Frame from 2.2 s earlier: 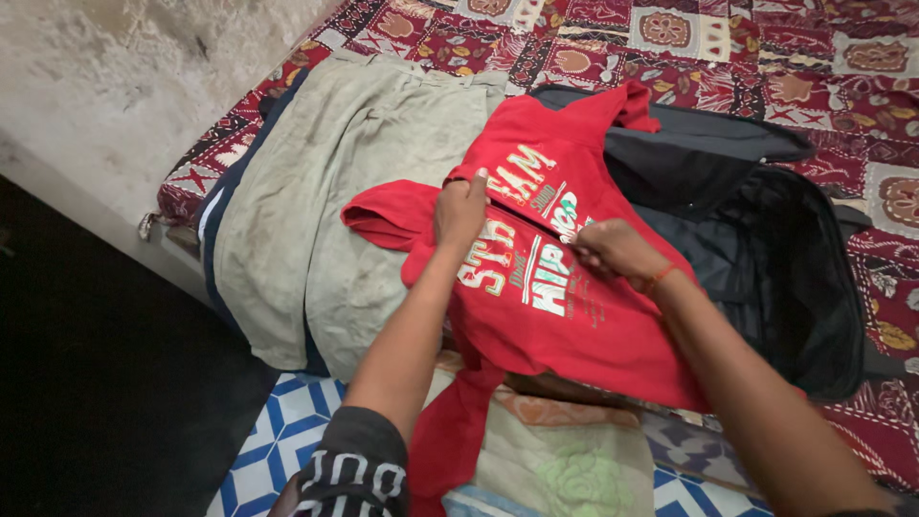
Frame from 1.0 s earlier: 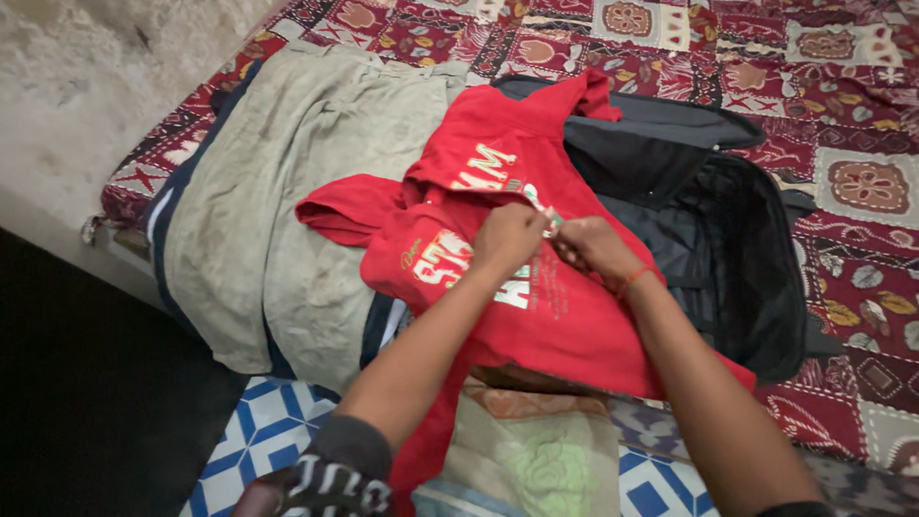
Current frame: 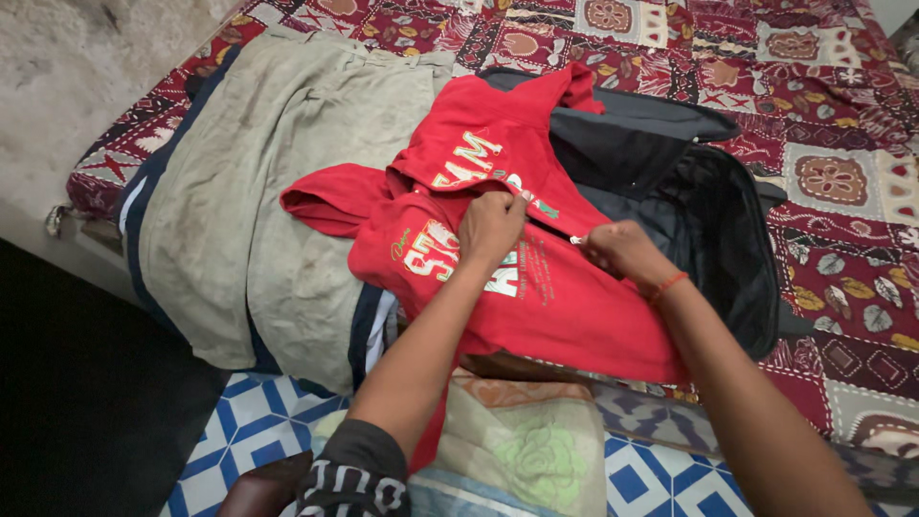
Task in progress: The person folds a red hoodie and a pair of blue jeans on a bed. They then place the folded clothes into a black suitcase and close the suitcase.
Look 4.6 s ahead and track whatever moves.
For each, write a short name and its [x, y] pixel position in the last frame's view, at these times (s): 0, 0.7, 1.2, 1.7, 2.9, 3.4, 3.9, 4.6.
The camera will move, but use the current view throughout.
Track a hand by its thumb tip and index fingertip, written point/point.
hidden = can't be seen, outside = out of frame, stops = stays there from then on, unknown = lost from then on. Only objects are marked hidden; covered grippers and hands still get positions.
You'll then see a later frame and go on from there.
left hand: [526, 193]/[511, 220] [514, 185]/[502, 212] [528, 195]/[515, 215] [651, 239]/[643, 268] [635, 232]/[617, 259] [658, 239]/[629, 264] [637, 215]/[632, 228] [645, 226]/[637, 234]
right hand: [587, 235]/[589, 254] [614, 250]/[625, 270] [659, 253]/[650, 269] [661, 250]/[653, 270] [665, 257]/[652, 267] [640, 272]/[636, 279] [691, 257]/[672, 274] [709, 240]/[709, 240]

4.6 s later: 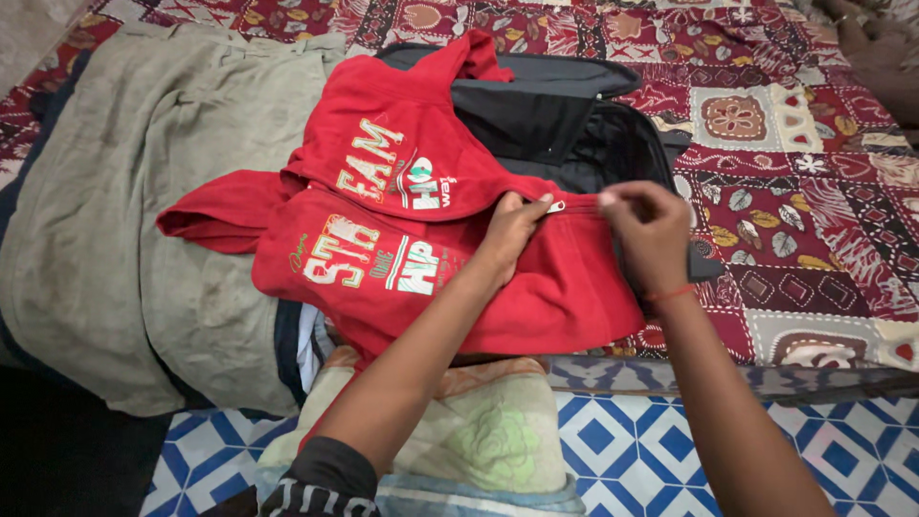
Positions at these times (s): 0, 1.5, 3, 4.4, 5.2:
left hand: [550, 193]/[544, 202] [547, 192]/[540, 215] [532, 192]/[533, 210] [517, 187]/[524, 205] [509, 187]/[511, 208]
right hand: [605, 199]/[606, 198] [571, 218]/[586, 236] [554, 208]/[563, 223] [571, 210]/[567, 228] [575, 222]/[564, 217]

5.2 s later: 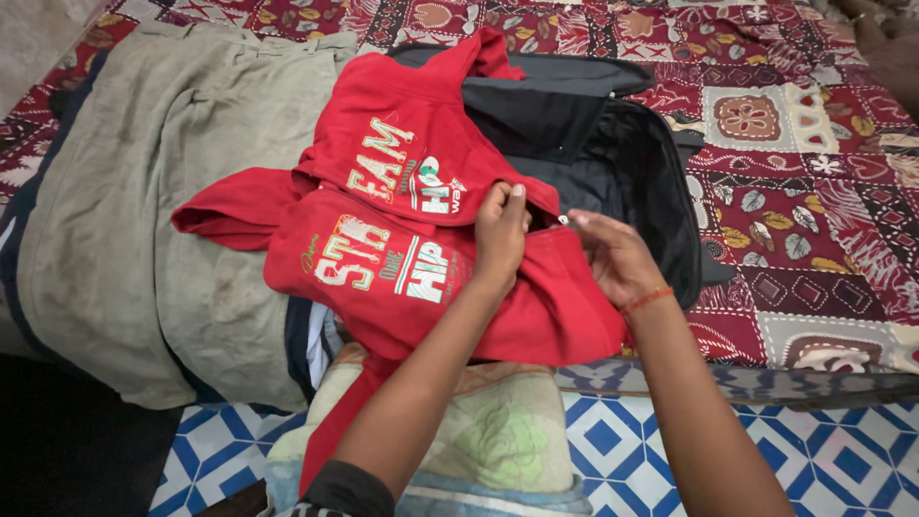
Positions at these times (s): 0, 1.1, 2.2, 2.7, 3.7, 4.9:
left hand: [518, 185]/[520, 206] [559, 232]/[560, 219] [554, 212]/[558, 212] [549, 210]/[549, 209] [546, 204]/[541, 203] [553, 211]/[556, 210]
right hand: [584, 220]/[573, 216] [579, 221]/[584, 209] [586, 216]/[584, 206] [577, 221]/[584, 212] [562, 221]/[568, 224] [562, 218]/[578, 191]

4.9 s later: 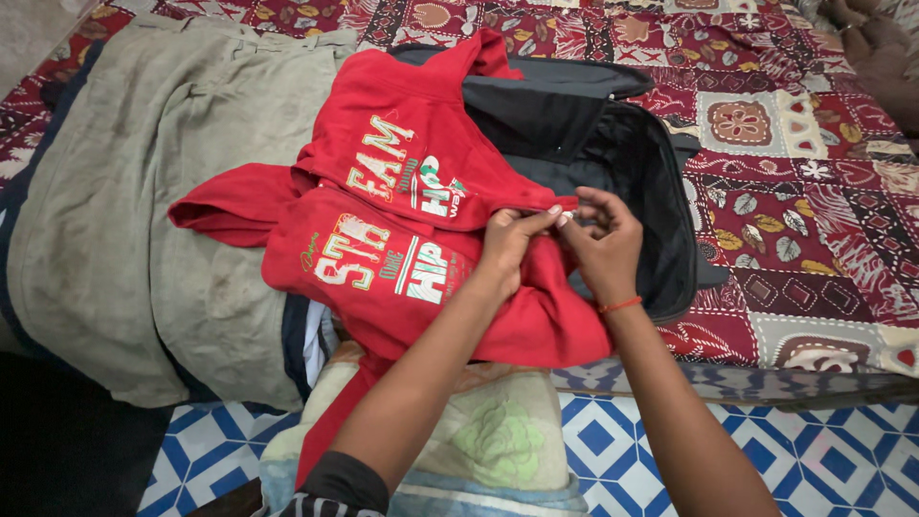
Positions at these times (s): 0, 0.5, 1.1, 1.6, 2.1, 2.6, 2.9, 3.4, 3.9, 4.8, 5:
red zip-up hoodie: [431, 230] [429, 233] [419, 236] [415, 236] [421, 224] [430, 230] [408, 228] [363, 267] [366, 460] [398, 331] [385, 327]
left hand: [554, 213]/[556, 212] [557, 220]/[559, 224] [372, 185]/[371, 176] [288, 261]/[282, 259] [321, 289]/[319, 280] [330, 306]/[320, 285] [299, 285]/[309, 271] [209, 266]/[231, 233] outside [266, 234]/[324, 193] [312, 164]/[341, 173]
right hand: [562, 220]/[578, 193] [570, 223]/[573, 211] [546, 239]/[548, 214] [512, 193]/[514, 176] [359, 78]/[373, 47] [386, 81]/[389, 79] [375, 63]/[381, 56] [520, 233]/[542, 237] [515, 251]/[509, 267] [565, 158]/[486, 172] [538, 135]/[481, 145]

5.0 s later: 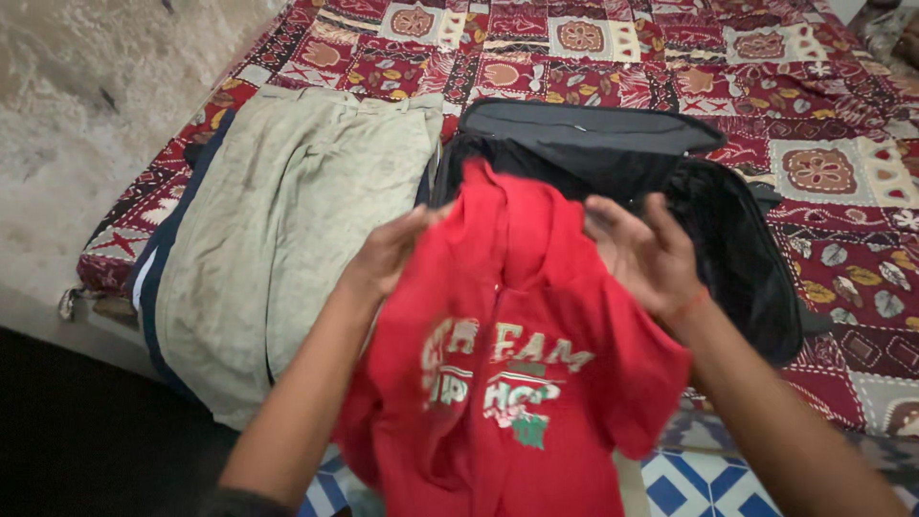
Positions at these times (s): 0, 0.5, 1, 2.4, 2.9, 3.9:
red zip-up hoodie: [495, 376] [484, 370] [482, 367] [477, 376] [464, 397] [490, 380]
left hand: [420, 215]/[444, 223] [452, 167]/[447, 147] [466, 150]/[488, 160] [407, 262]/[405, 275] [374, 289]/[370, 273] [318, 293]/[356, 271]
right hand: [654, 194]/[590, 201] [563, 191]/[566, 148] [549, 155]/[544, 150] [586, 280]/[583, 275] [618, 307]/[628, 290] [656, 282]/[649, 291]

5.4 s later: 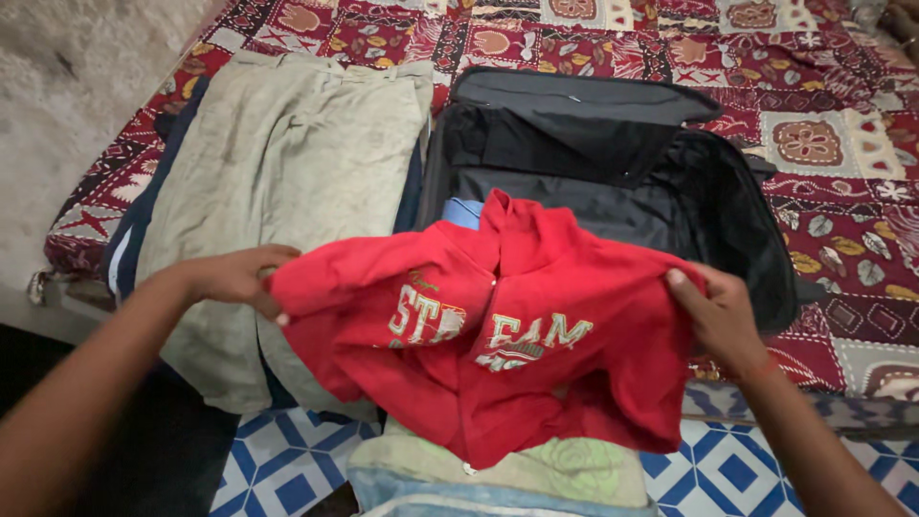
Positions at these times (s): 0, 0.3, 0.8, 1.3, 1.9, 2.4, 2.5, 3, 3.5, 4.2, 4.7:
red zip-up hoodie: [477, 345] [485, 345] [465, 350] [463, 354] [464, 353] [460, 352] stops
left hand: [280, 323]/[313, 278] [263, 233]/[281, 231] [311, 238]/[305, 217] [439, 228]/[402, 241] [471, 164]/[485, 166] [451, 148]/[466, 147] [440, 137]/[463, 134] [432, 142]/[466, 141] [456, 149]/[464, 127] [445, 128]/[460, 118] [439, 122]/[455, 111]
right hand: [671, 273]/[655, 269] [689, 261]/[666, 266] [621, 257]/[628, 271] [512, 217]/[505, 206] [544, 210]/[527, 204] [577, 185]/[551, 185] [578, 186]/[548, 179] [562, 189]/[546, 190] [527, 161]/[530, 153] [557, 187]/[550, 160] [543, 154]/[540, 149]

